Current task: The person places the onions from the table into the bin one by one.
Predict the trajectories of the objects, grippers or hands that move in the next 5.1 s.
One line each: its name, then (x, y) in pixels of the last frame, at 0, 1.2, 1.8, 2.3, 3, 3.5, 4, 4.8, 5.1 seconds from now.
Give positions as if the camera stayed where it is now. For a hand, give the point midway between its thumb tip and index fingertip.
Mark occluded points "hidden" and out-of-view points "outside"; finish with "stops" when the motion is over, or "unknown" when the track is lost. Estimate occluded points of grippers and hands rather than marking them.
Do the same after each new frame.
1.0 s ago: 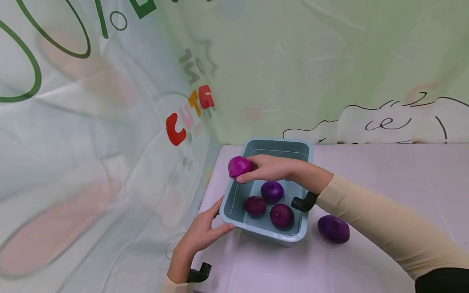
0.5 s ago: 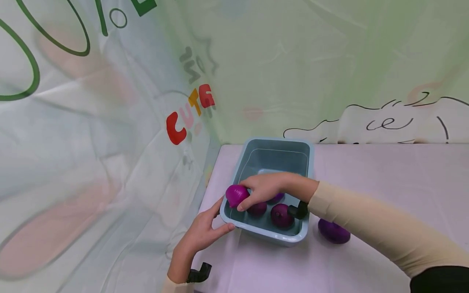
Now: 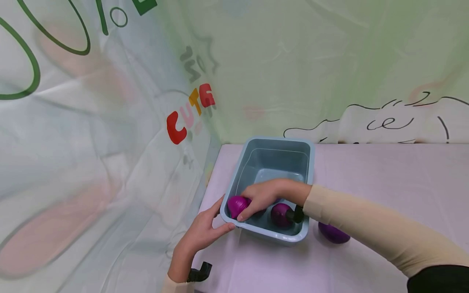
bright magenta onion: (238, 207) (267, 224) stops
purple onion with a pale end: (334, 231) (334, 231) (334, 231) (334, 231) (334, 231) (334, 231) (334, 229) (335, 224) (338, 205)
right hand: (251, 214) (250, 204) (268, 176) (305, 172) (336, 177) (341, 209) (341, 230) (342, 225) (345, 207)

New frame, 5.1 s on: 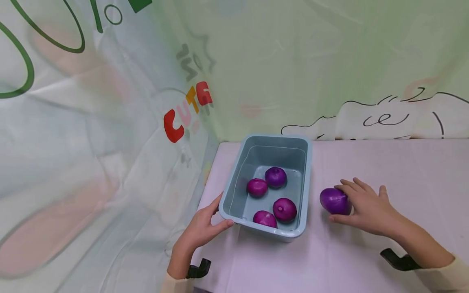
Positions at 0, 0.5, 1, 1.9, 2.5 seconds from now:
purple onion with a pale end: (335, 201) (333, 173) (304, 159) (237, 176) (237, 197)
right hand: (342, 203) (340, 175) (313, 160) (246, 178) (246, 202)

